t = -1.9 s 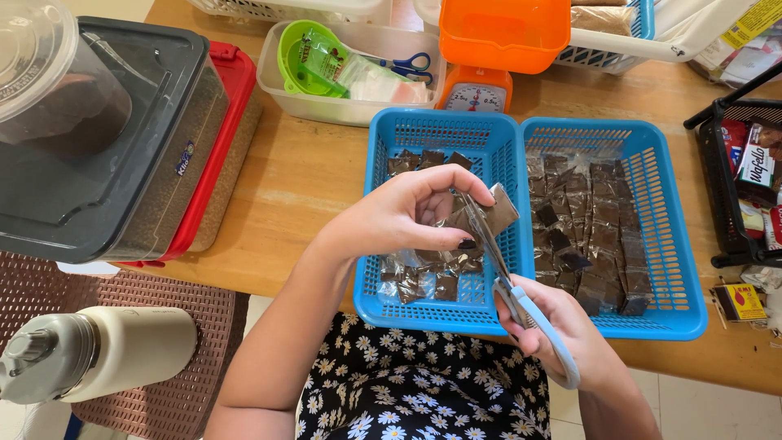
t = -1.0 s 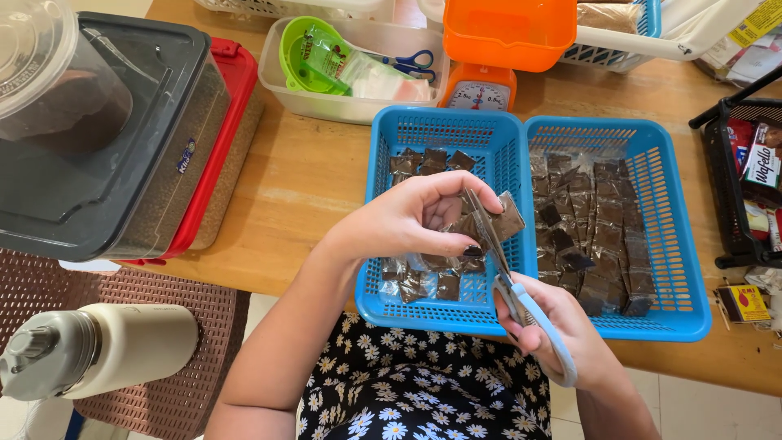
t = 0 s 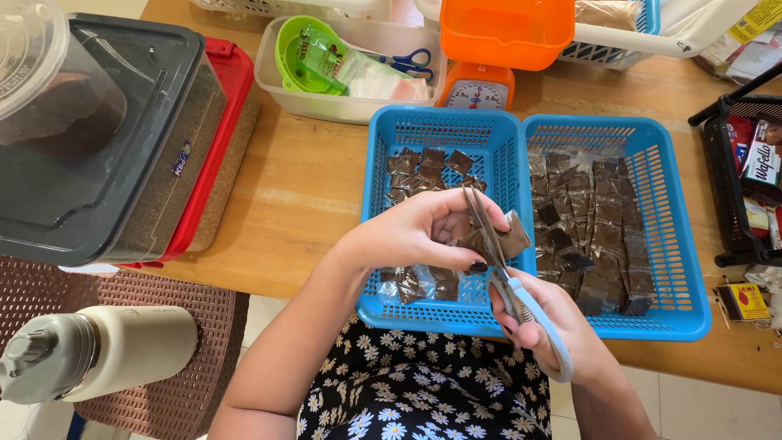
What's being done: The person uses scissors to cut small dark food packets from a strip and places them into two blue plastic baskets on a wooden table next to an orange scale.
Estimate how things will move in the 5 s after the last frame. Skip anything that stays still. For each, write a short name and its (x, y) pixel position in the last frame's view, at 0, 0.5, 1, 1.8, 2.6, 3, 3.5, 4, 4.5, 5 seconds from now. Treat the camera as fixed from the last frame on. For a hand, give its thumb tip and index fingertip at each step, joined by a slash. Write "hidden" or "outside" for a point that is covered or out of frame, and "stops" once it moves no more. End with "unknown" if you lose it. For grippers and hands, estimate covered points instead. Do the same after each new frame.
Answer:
large scissors with blue-grey handles: (505, 276) (534, 259) (539, 225) (528, 269) (507, 284) stops
short strip of dark brown packets: (481, 241) (446, 216) (484, 221) (456, 202) (463, 224) (465, 226) (468, 227) (480, 239) (484, 246) (488, 250)
left hand: (481, 263)/(502, 229) (455, 224)/(477, 205) (498, 234)/(505, 191) (446, 210)/(464, 183) (457, 238)/(484, 210) (455, 241)/(485, 213) (455, 245)/(484, 214) (462, 255)/(486, 223) (468, 264)/(493, 230) (470, 267)/(495, 234)
right hand: (533, 331)/(496, 316) (548, 312)/(506, 291) (496, 256)/(499, 249) (530, 316)/(506, 296) (532, 338)/(504, 325) (528, 337)/(504, 327) (533, 346)/(505, 328) (540, 352)/(507, 331) (534, 351)/(512, 334) (531, 343)/(504, 329)

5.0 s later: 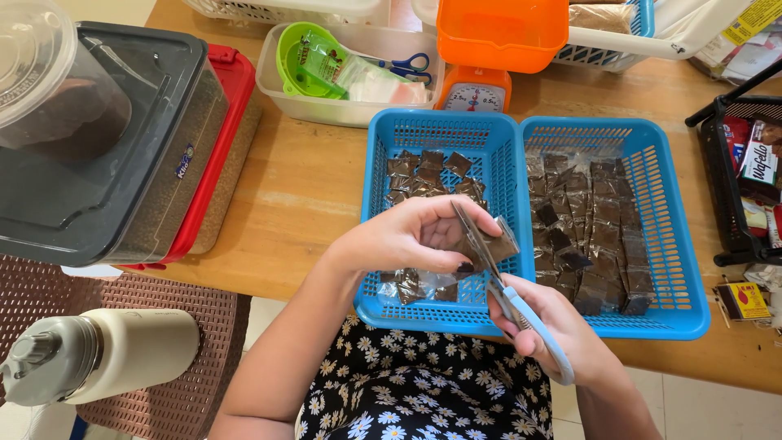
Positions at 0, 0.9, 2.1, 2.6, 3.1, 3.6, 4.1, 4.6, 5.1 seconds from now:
large scissors with blue-grey handles: (502, 287) (499, 277) (667, 260) (630, 237) (553, 215) (588, 198) (575, 202) (567, 205) (503, 275)
long strip of dark brown packets: (557, 232) (557, 232) (559, 230) (490, 241) (451, 253) (469, 249) (464, 253) (455, 247) (434, 206)
left hand: (468, 265)/(492, 232) (463, 266)/(492, 236) (560, 205)/(559, 209) (508, 237)/(521, 238) (456, 244)/(465, 243) (454, 261)/(464, 259) (460, 260)/(473, 208) (459, 242)/(476, 221) (445, 212)/(458, 172)
right hand: (528, 339)/(503, 327) (502, 322)/(497, 314) (666, 286)/(625, 280) (580, 268)/(574, 241) (491, 246)/(508, 231) (521, 219)/(541, 211) (511, 221)/(531, 213) (511, 229)/(526, 221) (523, 335)/(502, 318)

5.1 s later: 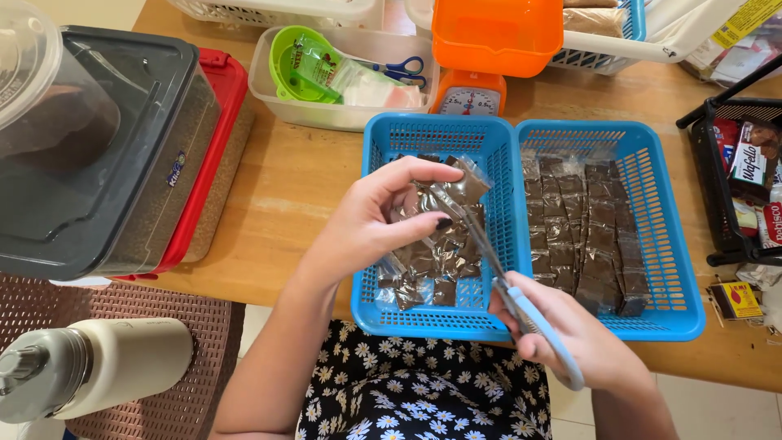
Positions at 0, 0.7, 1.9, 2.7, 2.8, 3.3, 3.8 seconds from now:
long strip of dark brown packets: (434, 213) (448, 227) (450, 230) (450, 236) stops
left hand: (444, 219)/(457, 179) (455, 241)/(477, 198) (455, 245)/(479, 203) (454, 247)/(465, 222) (454, 247)/(464, 220) stops

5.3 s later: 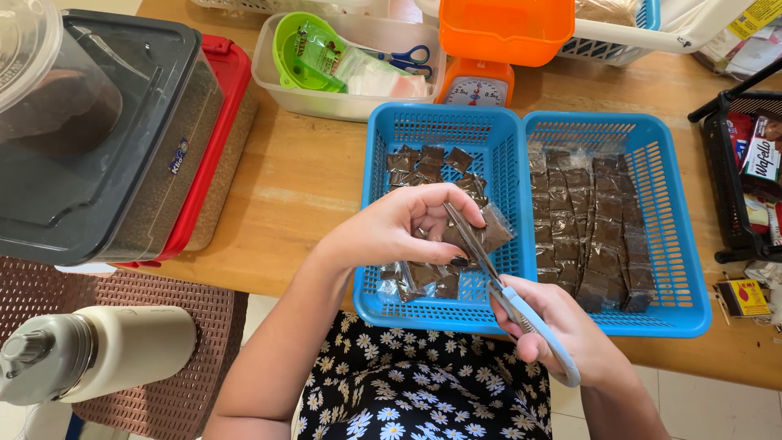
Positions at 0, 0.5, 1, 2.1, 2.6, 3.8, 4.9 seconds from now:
large scissors with blue-grey handles: (500, 286) (498, 283) (495, 280) (545, 226) (576, 209) (509, 284) (503, 283)
long strip of dark brown packets: (457, 242) (462, 247) (465, 251) (470, 246) (468, 258) (456, 227) (452, 230)
left hand: (461, 256)/(478, 227) (468, 260)/(483, 231) (472, 269)/(488, 235) (470, 243)/(503, 215) (472, 268)/(487, 229) (463, 243)/(481, 214) (459, 250)/(483, 217)
right hand: (532, 343)/(512, 330) (533, 344)/(503, 326) (526, 339)/(502, 322) (492, 252)/(505, 248) (510, 233)/(529, 226) (540, 338)/(509, 327) (535, 335)/(497, 323)

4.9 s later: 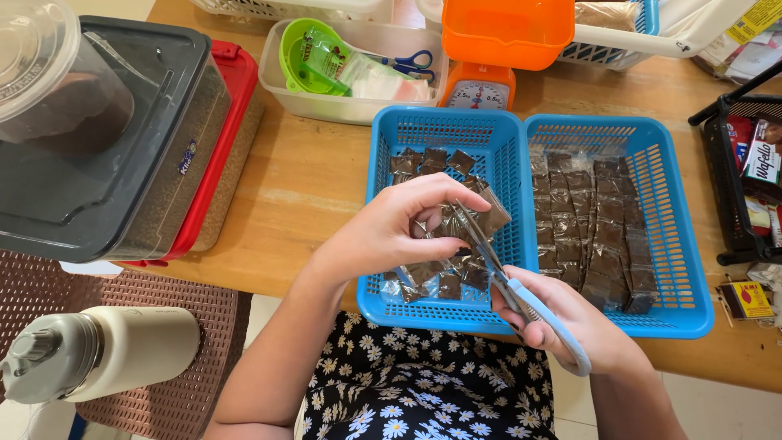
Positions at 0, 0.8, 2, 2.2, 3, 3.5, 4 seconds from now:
long strip of dark brown packets: (455, 226) (455, 228) (454, 230) (454, 230) (456, 238) (461, 244) (463, 253)
left hand: (462, 246)/(485, 213) (461, 248)/(483, 215) (462, 251)/(485, 214) (464, 251)/(485, 215) (464, 256)/(481, 218) (470, 262)/(490, 224) (473, 271)/(490, 233)
right hand: (537, 328)/(499, 319) (542, 340)/(514, 326) (535, 338)/(507, 325) (529, 337)/(512, 327) (535, 343)/(511, 327) (535, 341)/(509, 327) (534, 340)/(505, 325)

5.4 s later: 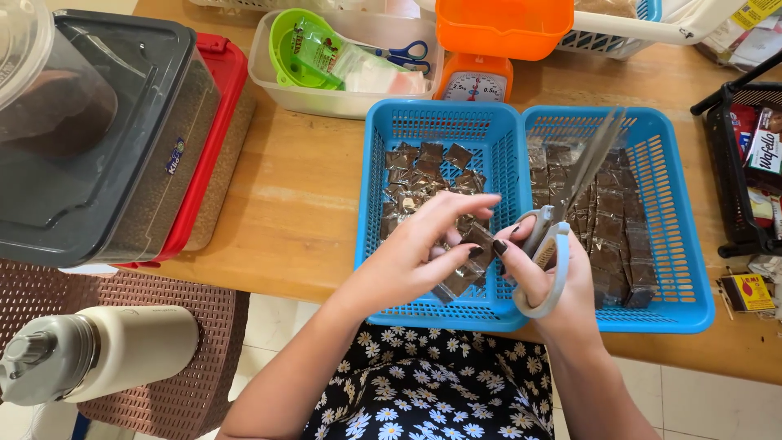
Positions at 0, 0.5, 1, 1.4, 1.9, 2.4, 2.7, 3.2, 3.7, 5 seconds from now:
large scissors with blue-grey handles: (558, 216) (580, 206) (531, 264) (510, 276) (500, 275) (500, 279) (499, 281) (496, 286) stops
long strip of dark brown packets: (469, 254) (468, 255) (440, 204) (445, 219) (450, 224) (446, 226) (444, 234) stops
left hand: (470, 248)/(495, 199) (463, 258)/(487, 215) (427, 204)/(448, 174) (443, 228)/(463, 193) (446, 243)/(471, 208) (444, 245)/(472, 211) (448, 235)/(470, 209) (453, 249)/(473, 220) (446, 254)/(471, 223) (453, 261)/(478, 224)
right hand: (502, 243)/(517, 237) (516, 230)/(531, 223) (542, 322)/(509, 305) (545, 336)/(505, 315) (534, 330)/(498, 317) (533, 334)/(506, 320) (532, 340)/(508, 322) (535, 348)/(510, 326) (538, 350)/(512, 330) (536, 349)/(506, 328)

